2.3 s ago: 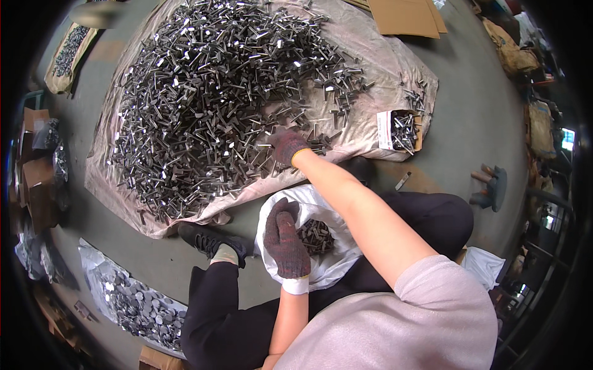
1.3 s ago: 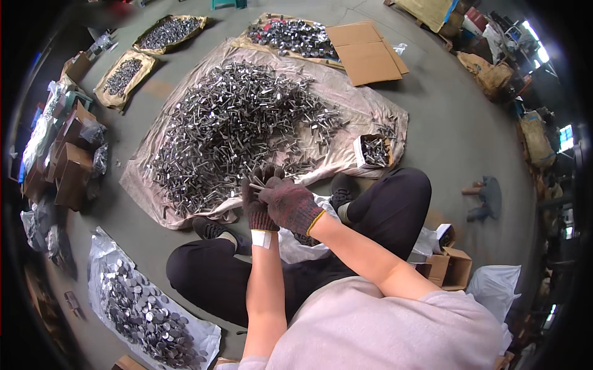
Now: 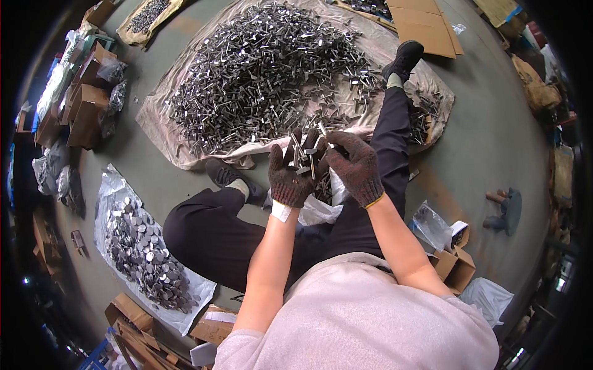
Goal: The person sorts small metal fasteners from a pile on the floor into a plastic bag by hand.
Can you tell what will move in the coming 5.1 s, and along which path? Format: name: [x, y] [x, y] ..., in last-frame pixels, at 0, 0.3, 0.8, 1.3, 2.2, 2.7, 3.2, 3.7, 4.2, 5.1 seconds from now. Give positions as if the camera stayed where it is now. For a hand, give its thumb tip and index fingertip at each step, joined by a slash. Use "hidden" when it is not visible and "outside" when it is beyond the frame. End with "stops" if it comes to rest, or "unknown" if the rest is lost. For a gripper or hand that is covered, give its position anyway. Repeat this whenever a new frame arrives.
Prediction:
handful of metal T-bolts: [307, 154] [305, 156] [303, 157] [307, 170] [304, 176] [304, 176] [316, 146] [333, 156] [338, 156] hidden
left hand: [271, 145]/[297, 129] [274, 149]/[298, 128] [281, 148]/[310, 131] [280, 152]/[312, 136] [277, 159]/[305, 134] [288, 168]/[307, 136] [316, 145]/[301, 129] [243, 156]/[247, 147] [293, 182]/[265, 159] [297, 164]/[287, 147]
right hand: [332, 154]/[327, 141] [328, 167]/[326, 153] [317, 168]/[318, 152] [319, 170]/[321, 160] [333, 182]/[335, 170] [335, 177]/[336, 164] [323, 133]/[292, 129] [357, 132]/[322, 125] [362, 134]/[329, 128] [338, 123]/[341, 111]

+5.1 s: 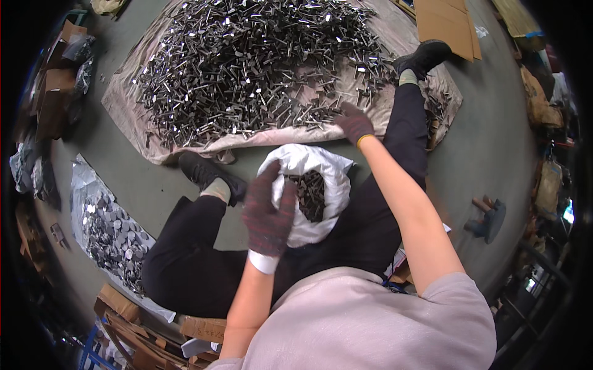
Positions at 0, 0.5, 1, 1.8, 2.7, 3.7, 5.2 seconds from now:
handful of metal T-bolts: hidden hidden hidden [320, 103] [306, 89] [305, 128] [313, 216]
left hand: [287, 190]/[275, 167] [319, 190]/[317, 178] [317, 190]/[316, 180] [295, 139]/[298, 135] [265, 73]/[301, 59] [271, 111]/[305, 89] [290, 186]/[325, 160]
right hand: [332, 119]/[336, 104] [307, 134]/[296, 111] [307, 129]/[297, 117] [317, 92]/[318, 85] [326, 109]/[334, 88] [306, 180]/[303, 173] [346, 150]/[329, 164]

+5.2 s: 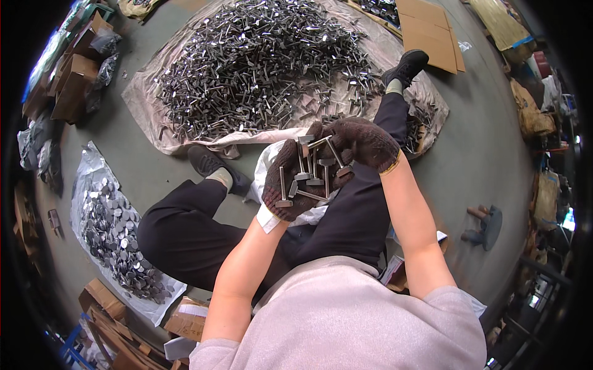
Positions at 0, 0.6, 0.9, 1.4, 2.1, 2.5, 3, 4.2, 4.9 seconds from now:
handful of metal T-bolts: [310, 170] [310, 171] [307, 170] [306, 173] [310, 177] [308, 178] hidden [332, 162] hidden
left hand: [293, 140]/[321, 124] [285, 140]/[315, 124] [282, 140]/[312, 125] [282, 143]/[312, 128] [288, 147]/[321, 134] [289, 149]/[320, 140] [333, 122]/[306, 100] [266, 157]/[263, 149] [265, 161]/[260, 154]
right hand: [339, 122]/[326, 136] [356, 130]/[346, 129] [344, 149]/[342, 149] [342, 156]/[342, 152] [345, 132]/[341, 134] [324, 137]/[330, 135] [333, 113]/[300, 104] [357, 139]/[324, 131] [312, 155]/[304, 155]

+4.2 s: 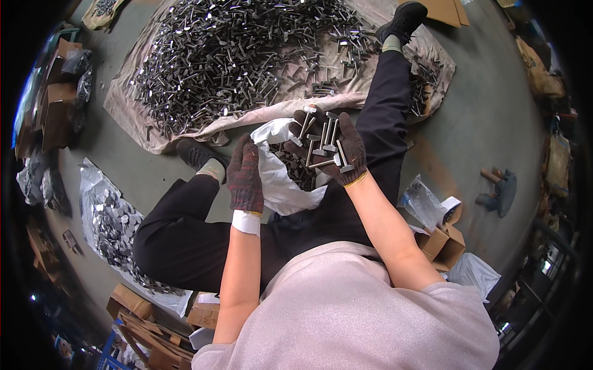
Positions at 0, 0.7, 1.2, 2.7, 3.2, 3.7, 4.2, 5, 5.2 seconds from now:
left hand: [249, 146]/[246, 136] [250, 148]/[245, 140] [290, 143]/[298, 136] [305, 151]/[314, 152] [299, 145]/[311, 153] [300, 148]/[311, 153] [304, 149]/[313, 150] [294, 142]/[303, 140] [289, 141]/[298, 138]
right hand: [350, 111]/[309, 106] [302, 133]/[294, 134] [344, 88]/[346, 82] [287, 66]/[307, 52] [350, 42]/[367, 36] [327, 48]/[349, 40] [333, 51]/[345, 44] [324, 32]/[308, 25] [333, 26]/[315, 17]

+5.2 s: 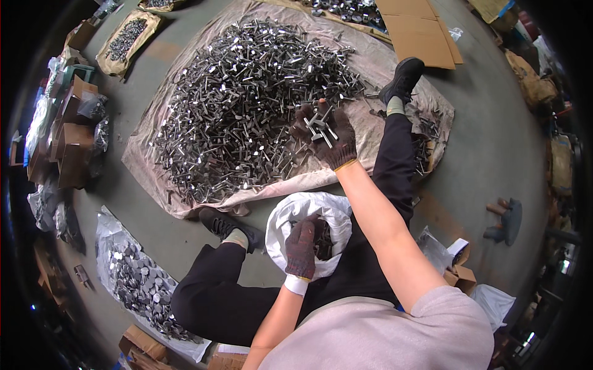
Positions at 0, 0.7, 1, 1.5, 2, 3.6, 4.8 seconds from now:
handful of metal T-bolts: [321, 128] [295, 167] [282, 187] [274, 230] [285, 246] [322, 215] hidden
left hand: [308, 223]/[315, 217] [268, 157]/[290, 137] [244, 177]/[265, 151] [233, 217]/[262, 185] [244, 234]/[276, 205] [230, 223]/[235, 211] [277, 234]/[259, 220]
right hand: [342, 109]/[324, 101] [303, 161]/[298, 139] [304, 149]/[296, 123] [321, 161]/[322, 147] [291, 233]/[296, 194] [359, 189]/[320, 179] [352, 151]/[350, 151]

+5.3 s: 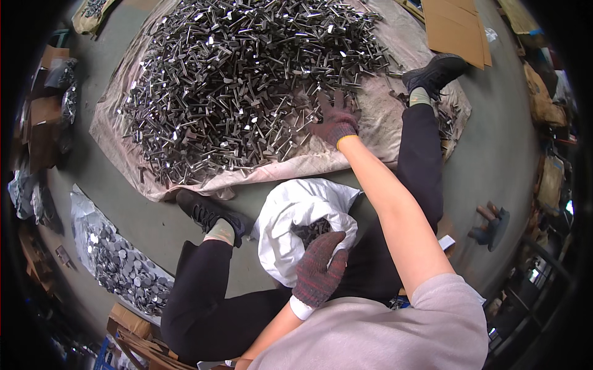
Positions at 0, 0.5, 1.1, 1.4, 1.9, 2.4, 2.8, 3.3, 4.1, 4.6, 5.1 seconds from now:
handful of metal T-bolts: hidden hidden hidden hidden [281, 130] [316, 122] [295, 115] [299, 122] [306, 165] [308, 201] [307, 224]
left hand: [343, 252]/[340, 235] [328, 241]/[329, 228] unknown
right hand: [310, 128]/[323, 94] [314, 125]/[312, 117] [274, 153]/[266, 124] [273, 150]/[268, 131] [289, 128]/[284, 117] [312, 107]/[312, 96] [346, 103]/[342, 87] [315, 155]/[323, 135] [364, 192]/[370, 188] [335, 213]/[345, 200] [345, 225]/[337, 229]

